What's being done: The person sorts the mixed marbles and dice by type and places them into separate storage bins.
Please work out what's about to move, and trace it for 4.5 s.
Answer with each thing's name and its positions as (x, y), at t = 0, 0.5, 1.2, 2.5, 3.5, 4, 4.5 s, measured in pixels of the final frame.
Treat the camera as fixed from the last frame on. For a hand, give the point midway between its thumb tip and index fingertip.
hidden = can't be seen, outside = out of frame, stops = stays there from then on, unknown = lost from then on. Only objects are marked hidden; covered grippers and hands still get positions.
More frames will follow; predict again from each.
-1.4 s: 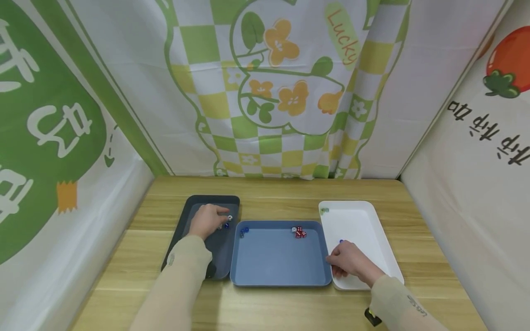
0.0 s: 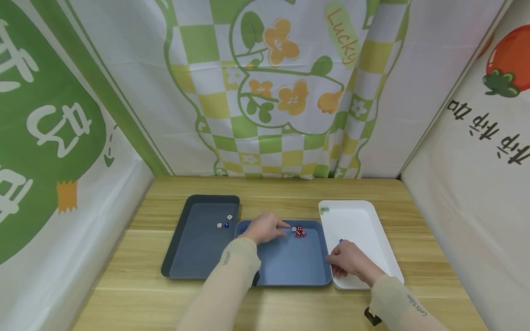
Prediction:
white die: (294, 229) (294, 229) (292, 234) (288, 238) (278, 226) (263, 220) (249, 218)
left hand: (281, 230) (284, 233) (285, 235) (282, 238) (272, 227) (258, 219) (244, 217)

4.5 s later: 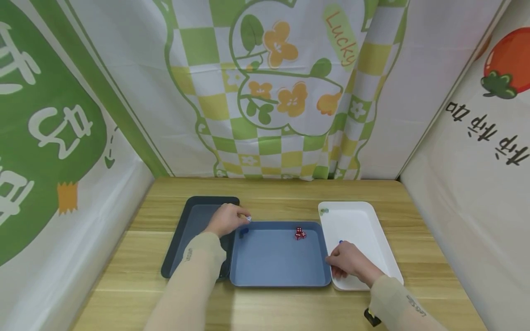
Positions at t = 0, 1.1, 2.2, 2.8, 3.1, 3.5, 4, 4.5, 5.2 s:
white die: (249, 219) (223, 226) (219, 235) stops
left hand: (244, 218) (218, 226) (215, 235) (215, 233) (220, 226) (241, 216) (266, 220) (280, 228) (290, 235)

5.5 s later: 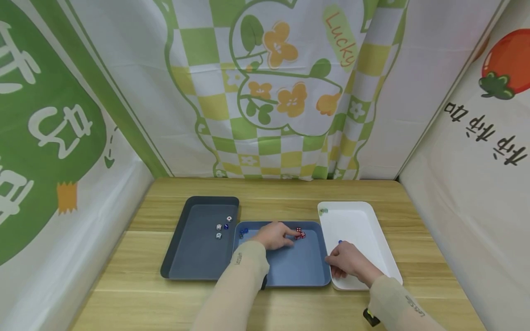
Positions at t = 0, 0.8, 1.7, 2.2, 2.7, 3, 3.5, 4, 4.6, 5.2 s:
red die: (297, 237) (294, 238) (287, 240) (286, 240) (286, 240) (285, 241) (285, 240) (286, 235) (285, 231) (283, 225)
left hand: (290, 238) (288, 237) (281, 240) (280, 242) (280, 241) (281, 241) (280, 240) (280, 236) (280, 230) (277, 226)

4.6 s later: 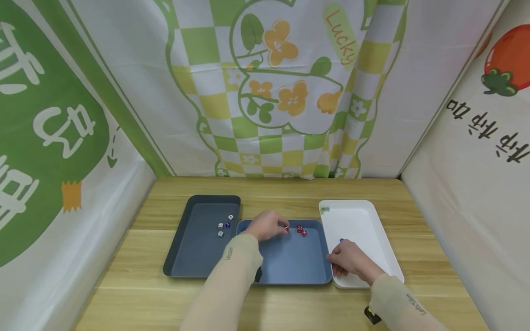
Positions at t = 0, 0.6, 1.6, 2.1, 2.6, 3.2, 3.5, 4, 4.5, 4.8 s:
red die: (287, 229) (284, 223) (267, 216) (255, 213) (243, 212) (227, 217) (221, 218) (214, 223) (211, 227) (210, 229)
left hand: (281, 228) (279, 225) (263, 218) (251, 215) (240, 213) (223, 216) (217, 219) (211, 223) (208, 228) (208, 229)

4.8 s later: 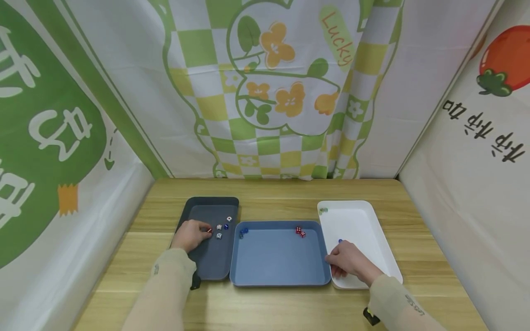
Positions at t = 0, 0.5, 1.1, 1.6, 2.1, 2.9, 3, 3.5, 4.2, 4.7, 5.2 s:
left hand: (206, 231) (206, 231) (213, 221) (244, 213) (261, 214) (279, 223) (281, 224) (288, 229) (294, 234) stops

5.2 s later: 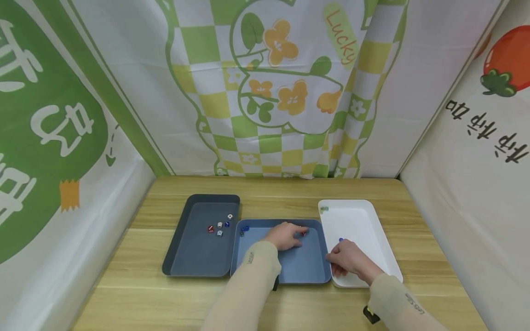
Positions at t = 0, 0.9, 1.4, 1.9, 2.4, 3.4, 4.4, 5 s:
small red die: (301, 234) (293, 231) hidden hidden hidden hidden (205, 231) (202, 235)
left hand: (297, 235) (287, 233) (278, 226) (263, 217) (241, 216) (212, 222) (200, 232) (199, 234)

